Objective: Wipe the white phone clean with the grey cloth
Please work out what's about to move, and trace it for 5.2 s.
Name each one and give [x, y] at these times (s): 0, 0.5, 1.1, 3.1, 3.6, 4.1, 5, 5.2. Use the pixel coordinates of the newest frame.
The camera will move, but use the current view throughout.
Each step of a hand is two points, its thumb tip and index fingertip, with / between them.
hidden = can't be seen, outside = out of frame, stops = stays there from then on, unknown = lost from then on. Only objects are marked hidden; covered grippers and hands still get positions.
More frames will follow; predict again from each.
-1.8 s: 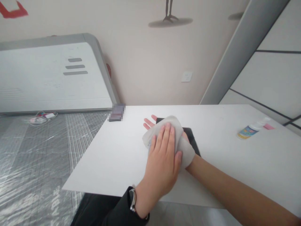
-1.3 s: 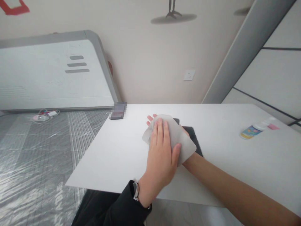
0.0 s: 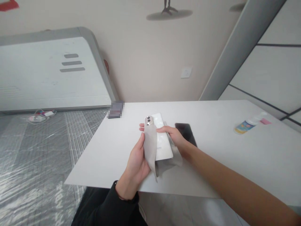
white phone: [159, 136] [162, 133] [164, 134] [168, 134] [165, 139] [162, 139] [165, 138] [166, 138]
grey cloth: [152, 151] [156, 151] [153, 152] [126, 128] [163, 132] [155, 126] [157, 134] [160, 140]
left hand: [144, 133]/[152, 127] [158, 137]/[157, 132] [149, 137]/[158, 132] [140, 138]/[140, 125] [173, 150]/[173, 131] [172, 143]/[166, 125] [175, 149]/[166, 133] [183, 163]/[169, 141]
right hand: [155, 130]/[145, 125] [159, 124]/[155, 121] [167, 117]/[159, 110] [168, 113]/[155, 114] [164, 116]/[146, 118] [164, 115]/[148, 113] [164, 114]/[146, 113] [166, 113]/[145, 113]

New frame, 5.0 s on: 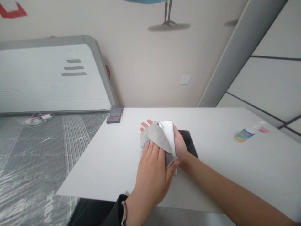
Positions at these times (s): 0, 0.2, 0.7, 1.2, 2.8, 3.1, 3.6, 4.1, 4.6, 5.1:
white phone: [165, 146] [166, 145] [167, 146] hidden [164, 143] [172, 133] [166, 131] [159, 134] [164, 130] [167, 134]
grey cloth: [157, 141] [160, 147] [161, 148] [153, 142] [162, 144] [167, 151] [162, 151] [148, 161] [144, 155] [151, 164]
left hand: [175, 158]/[166, 140] [183, 173]/[169, 149] [189, 176]/[171, 149] [166, 158]/[162, 141] [178, 162]/[171, 145] [188, 179]/[178, 155] [157, 156]/[163, 138] [142, 139]/[147, 135] [130, 134]/[149, 131] [141, 139]/[158, 138]

